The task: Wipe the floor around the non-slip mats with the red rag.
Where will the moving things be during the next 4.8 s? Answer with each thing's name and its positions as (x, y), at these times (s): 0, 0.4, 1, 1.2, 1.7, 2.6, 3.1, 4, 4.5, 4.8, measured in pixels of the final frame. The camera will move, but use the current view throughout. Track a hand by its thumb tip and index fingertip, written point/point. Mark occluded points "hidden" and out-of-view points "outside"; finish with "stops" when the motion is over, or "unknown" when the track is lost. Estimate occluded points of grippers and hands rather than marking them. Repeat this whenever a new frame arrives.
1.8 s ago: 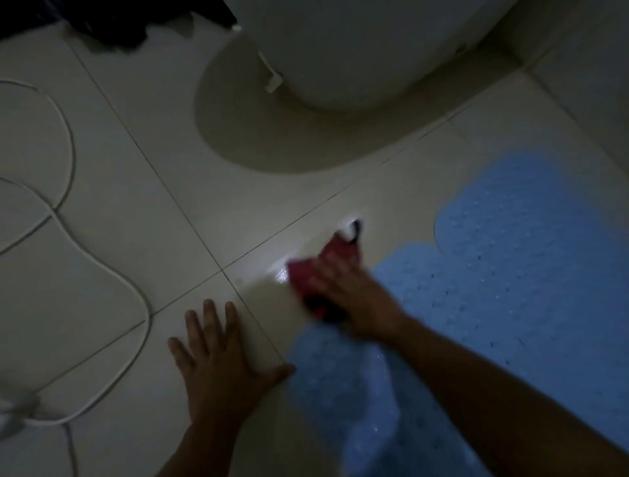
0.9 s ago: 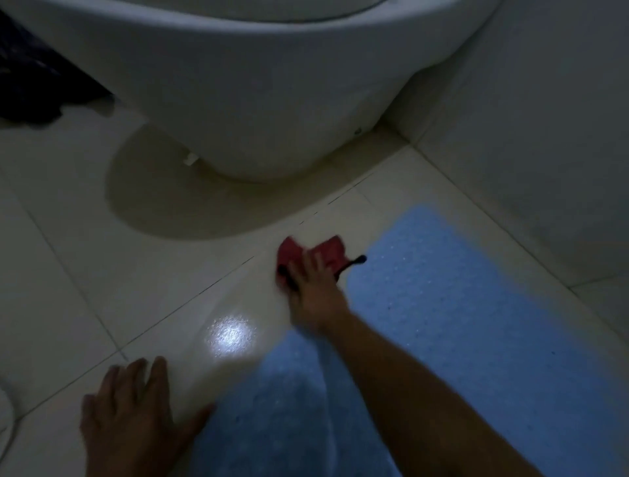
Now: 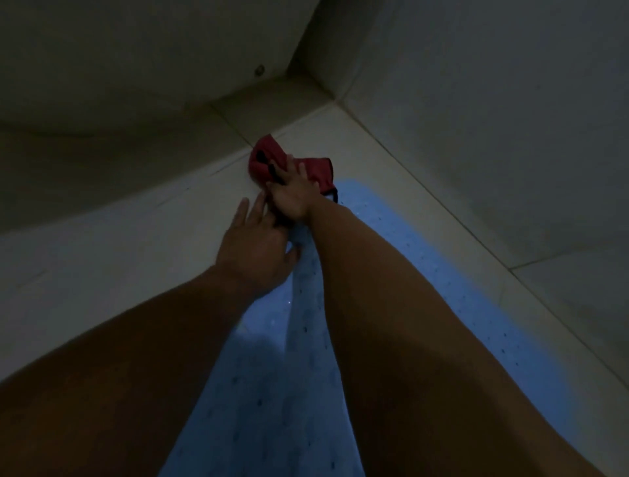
red rag with black trim: (290, 167) (341, 151) (435, 188) (503, 243) (485, 273) (520, 300) (583, 386) (606, 453) outside outside
left hand: (301, 243)/(292, 204) (308, 241)/(287, 206) (335, 237)/(311, 201) (356, 250)/(329, 204) (360, 290)/(367, 247) (450, 378)/(435, 325) (449, 375)/(433, 322) (451, 377)/(438, 321) (468, 410)/(446, 322) (468, 412)/(446, 324)
right hand: (269, 181)/(272, 161) (329, 168)/(337, 147) (415, 194)/(414, 181) (484, 245)/(485, 231) (457, 275)/(465, 259) (502, 317)/(505, 290) (559, 394)/(577, 397) (583, 448)/(583, 431) outside outside

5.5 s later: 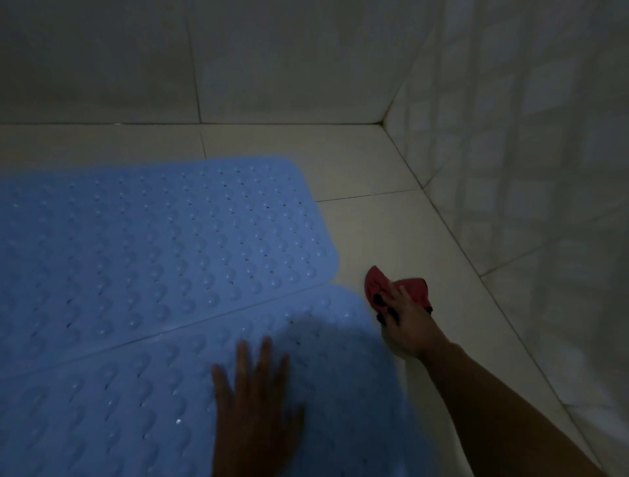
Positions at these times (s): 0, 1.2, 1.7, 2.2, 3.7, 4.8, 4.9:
red rag with black trim: (395, 291) outside outside outside outside outside outside
left hand: (299, 405)/(281, 360) (308, 447)/(291, 384) outside outside outside outside outside
right hand: (384, 313)/(379, 291) outside outside outside outside outside outside

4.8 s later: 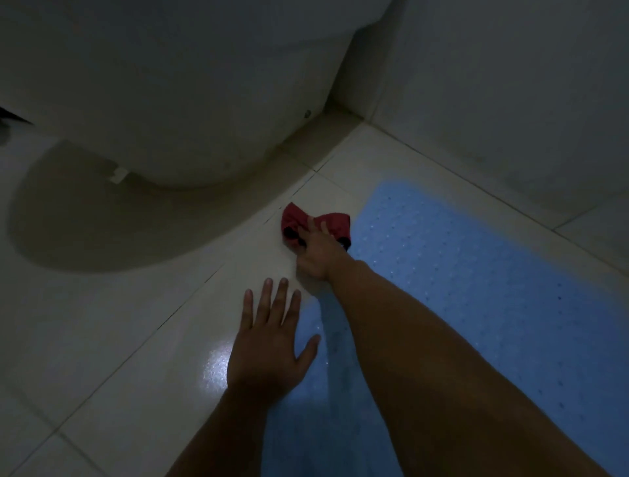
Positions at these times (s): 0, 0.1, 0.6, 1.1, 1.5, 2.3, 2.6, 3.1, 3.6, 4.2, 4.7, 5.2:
red rag with black trim: (314, 225) (325, 213) (323, 226) (326, 258) outside hidden hidden hidden hidden hidden hidden hidden
left hand: (315, 336)/(293, 293) (315, 337)/(293, 297) (307, 328)/(292, 295) (312, 334)/(294, 290) outside/(618, 250) unknown
right hand: (297, 248)/(296, 226) (311, 232)/(307, 210) (304, 249)/(301, 230) (348, 248)/(337, 255) outside unknown

